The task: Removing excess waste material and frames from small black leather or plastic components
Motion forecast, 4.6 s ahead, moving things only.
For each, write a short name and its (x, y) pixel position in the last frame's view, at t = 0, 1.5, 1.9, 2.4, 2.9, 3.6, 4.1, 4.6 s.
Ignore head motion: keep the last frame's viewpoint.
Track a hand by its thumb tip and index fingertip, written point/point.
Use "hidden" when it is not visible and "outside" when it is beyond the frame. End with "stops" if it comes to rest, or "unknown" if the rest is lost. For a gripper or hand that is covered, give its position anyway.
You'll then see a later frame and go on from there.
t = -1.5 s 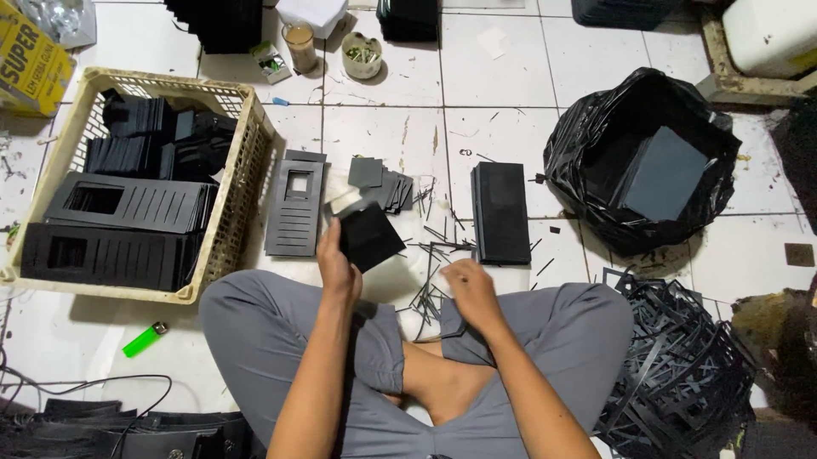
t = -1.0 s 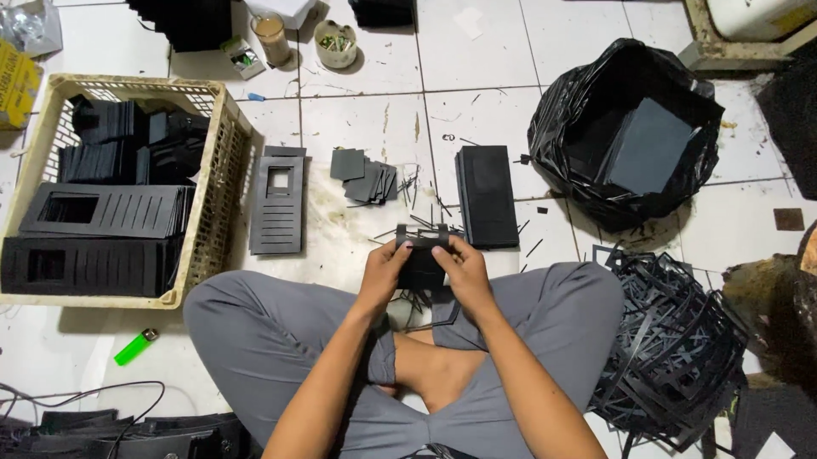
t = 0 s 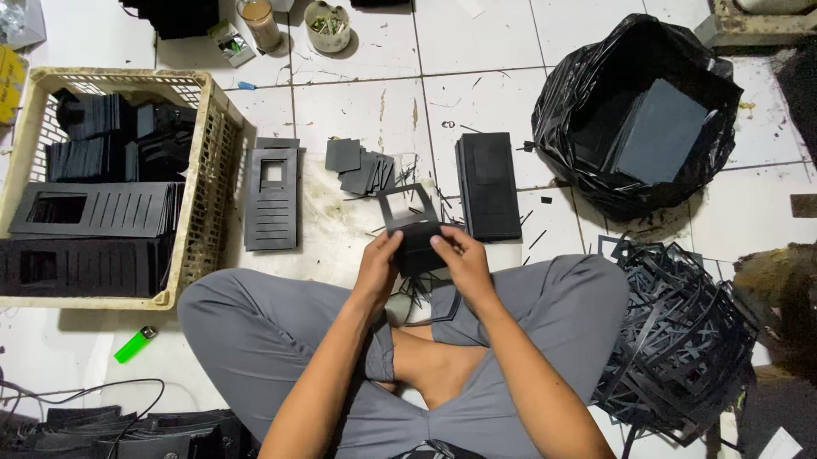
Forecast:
black slotted panel with window: (414, 236) (409, 237) (413, 248) (419, 247) (414, 251) (418, 252) (420, 240) (420, 240)
left hand: (399, 233)/(406, 225) (416, 243)/(414, 249) (404, 237)/(402, 236) (411, 238)/(412, 243) (408, 236)/(407, 242) (411, 244)/(409, 244) (411, 242)/(402, 232) (425, 243)/(418, 246)
right hand: (434, 243)/(436, 232) (429, 251)/(426, 254) (425, 250)/(420, 246) (427, 245)/(424, 238) (423, 248)/(422, 241) (437, 252)/(437, 249) (433, 249)/(436, 235) (428, 245)/(429, 245)

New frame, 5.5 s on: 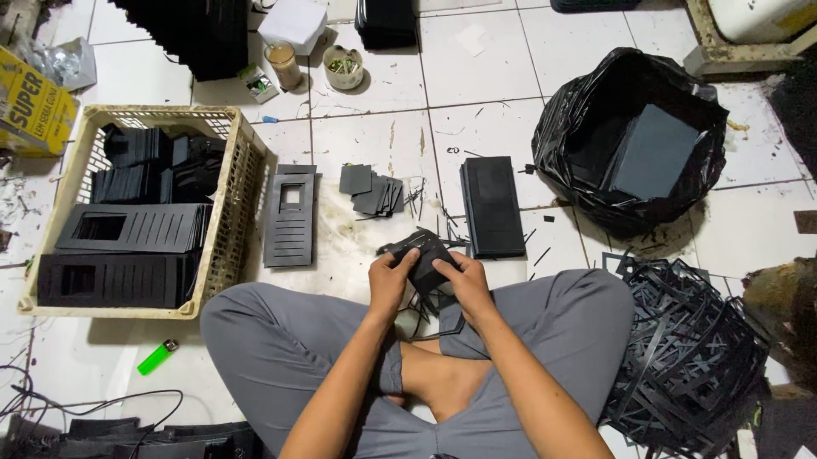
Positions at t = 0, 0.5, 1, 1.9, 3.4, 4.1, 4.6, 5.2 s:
left hand: (415, 251)/(413, 256) (428, 263)/(421, 264) (415, 249)/(413, 250) (429, 265)/(423, 266) (428, 265)/(421, 266) (432, 264)/(428, 264) (420, 250)/(416, 255) (411, 249)/(414, 244)

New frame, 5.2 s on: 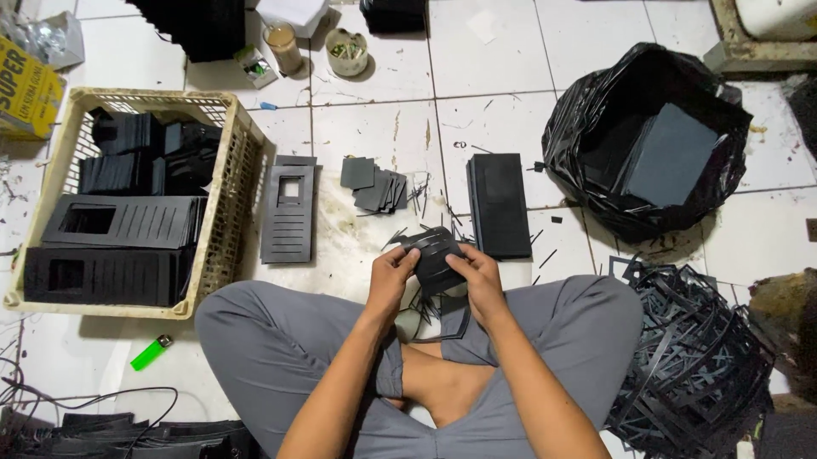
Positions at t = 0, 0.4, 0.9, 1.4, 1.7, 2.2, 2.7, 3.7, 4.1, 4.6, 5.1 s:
black slotted panel with window: (434, 255) (432, 245) (434, 248) (433, 257) (433, 258) (431, 262) (435, 278) (428, 270) (424, 271) (418, 268) (430, 274)
left hand: (418, 250)/(421, 245) (417, 245)/(418, 240) (420, 247)/(420, 243) (415, 248)/(416, 242) (420, 257)/(418, 249) (421, 265)/(415, 251) (422, 273)/(422, 285) (421, 269)/(428, 282) (417, 268)/(421, 291) (412, 271)/(413, 289) (408, 261)/(417, 269)
right hand: (447, 260)/(447, 247) (442, 252)/(456, 229) (446, 247)/(443, 247) (464, 253)/(456, 251) (488, 253)/(480, 250) (448, 271)/(454, 256) (452, 279)/(461, 258) (437, 286)/(435, 276) (433, 282)/(433, 278) (435, 285)/(434, 282) (486, 254)/(483, 249)

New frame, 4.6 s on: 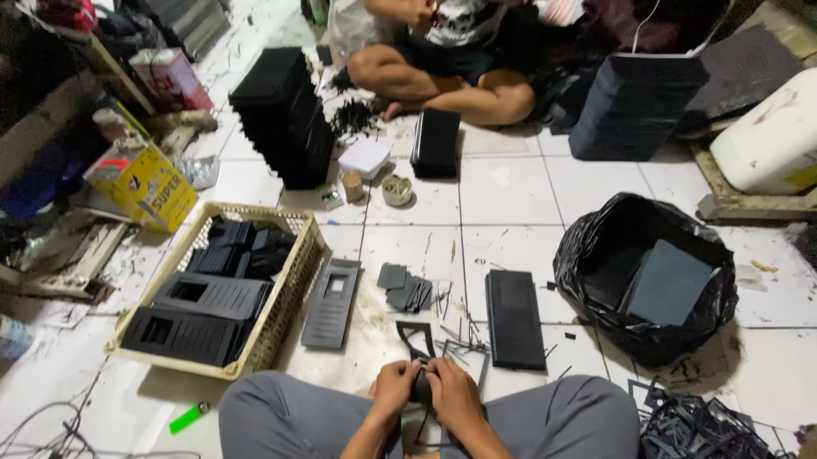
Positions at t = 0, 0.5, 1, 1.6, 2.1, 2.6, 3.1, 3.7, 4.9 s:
black slotted panel with window: (419, 361) (429, 365) (430, 341) (429, 329) (425, 331) (428, 340) (435, 348) (431, 343) (441, 348)
left hand: (415, 364)/(414, 384) (409, 350)/(416, 360) (410, 336)/(418, 333) (409, 320)/(415, 323) (414, 334)/(413, 327) (412, 351)/(413, 333) (419, 353)/(418, 342) (420, 350)/(428, 361) (425, 349)/(420, 326)
right hand: (431, 377)/(430, 374) (484, 356)/(482, 351) (446, 349)/(446, 338) (441, 322)/(438, 319) (424, 335)/(434, 313) (439, 351)/(439, 345) (448, 368)/(443, 363) (440, 365)/(461, 331) (472, 339)/(465, 347)

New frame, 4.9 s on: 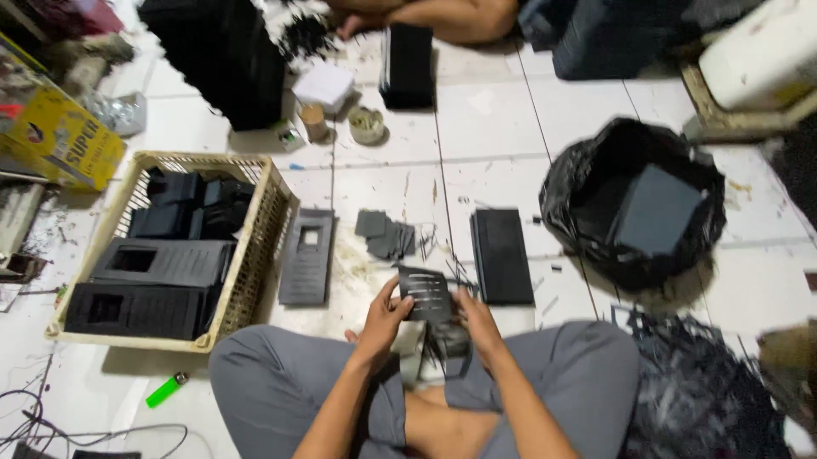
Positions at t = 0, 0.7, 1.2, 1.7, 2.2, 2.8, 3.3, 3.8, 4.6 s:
black slotted panel with window: (425, 295) (351, 271) (300, 253) stops
black slotted panel with window: (503, 256) (503, 256) (503, 256) (503, 256) (503, 256) (497, 251) (501, 247) (505, 244) (423, 296)
thin black rectangular waste frame: (449, 342) (449, 342) (449, 342) (429, 321) (414, 328) stops
left hand: (411, 299)/(403, 276) (323, 278)/(315, 254) (290, 283)/(279, 273) (413, 320)/(407, 297) (412, 302)/(412, 291) (409, 303)/(411, 294) (404, 304)/(409, 297) (407, 304)/(412, 299) (373, 261)/(413, 270)
right hand: (459, 285)/(450, 292) (363, 283)/(369, 252) (378, 304)/(379, 293) (437, 328)/(449, 308) (499, 280)/(523, 272) (506, 289)/(527, 276) (518, 272)/(527, 262) (520, 265)/(522, 265) (446, 310)/(447, 276)

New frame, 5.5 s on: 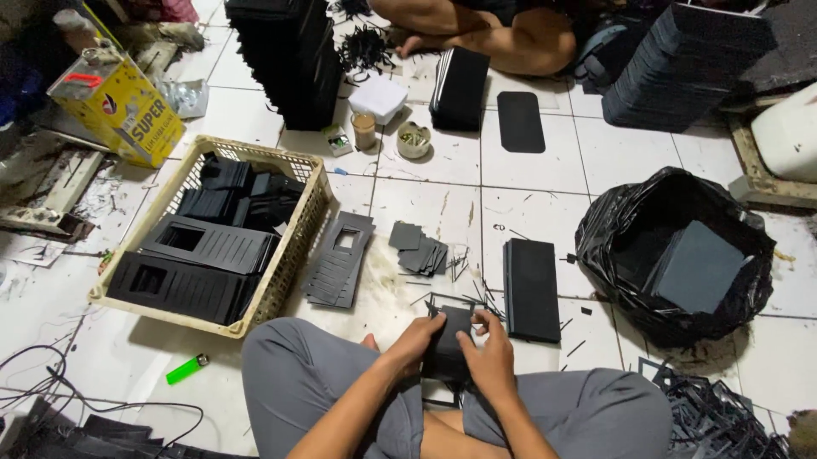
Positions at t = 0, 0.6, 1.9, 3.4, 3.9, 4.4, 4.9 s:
black slotted panel with window: (449, 339) (452, 340) (449, 345) (459, 339) (477, 324) (408, 293) (443, 340)
small black square cutout: hidden (464, 325) (418, 242) stops
left hand: (440, 317)/(445, 337) (438, 314)/(434, 331) (454, 315)/(450, 321) (439, 309)/(423, 322) (467, 338)/(467, 335) (398, 280)/(400, 285) (432, 322)/(431, 331)
right hand: (461, 338)/(477, 312) (463, 329)/(468, 319) (480, 329)/(476, 325) (491, 323)/(484, 340) (517, 294)/(500, 295) (451, 330)/(455, 330) (467, 325)/(456, 317)

